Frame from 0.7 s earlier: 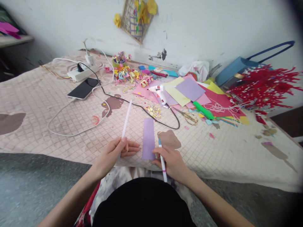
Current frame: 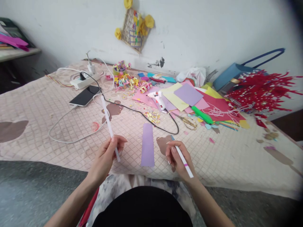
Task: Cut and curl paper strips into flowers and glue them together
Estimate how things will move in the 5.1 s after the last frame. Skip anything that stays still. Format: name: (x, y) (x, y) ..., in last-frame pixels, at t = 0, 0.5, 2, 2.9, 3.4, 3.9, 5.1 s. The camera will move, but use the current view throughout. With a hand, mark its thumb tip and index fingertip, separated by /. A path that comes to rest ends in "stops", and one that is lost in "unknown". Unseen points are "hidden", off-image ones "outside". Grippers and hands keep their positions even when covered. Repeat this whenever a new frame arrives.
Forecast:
thin white paper strip: (110, 128) (104, 126) (108, 128) (109, 128) (110, 128) (110, 127) (136, 146)
wide purple paper strip: (148, 144) (148, 144) (148, 144) (148, 144) (148, 144) (148, 144) (152, 138)
white pen with blue tip and pink band: (184, 161) (184, 157) (163, 158) (162, 158) (163, 157) (164, 157) (182, 160)
left hand: (117, 138)/(126, 142) (120, 133)/(128, 135) (123, 134)/(129, 142) (123, 134)/(128, 143) (124, 136)/(128, 144) (125, 136)/(129, 145) (134, 149)/(135, 144)
right hand: (173, 148)/(168, 146) (174, 146)/(170, 143) (156, 157)/(154, 145) (155, 156)/(152, 145) (159, 153)/(154, 142) (158, 153)/(155, 143) (172, 147)/(169, 145)

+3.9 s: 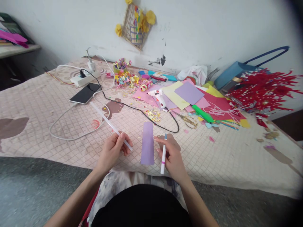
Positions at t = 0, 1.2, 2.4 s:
thin white paper strip: (111, 125) (136, 143) (136, 143)
wide purple paper strip: (148, 143) (152, 135) (153, 142)
white pen with blue tip and pink band: (164, 154) (182, 158) (161, 124)
left hand: (126, 133)/(129, 143) (134, 147)/(135, 142) (134, 147)/(135, 146)
right hand: (159, 151)/(155, 141) (173, 145)/(170, 143) (151, 120)/(152, 121)

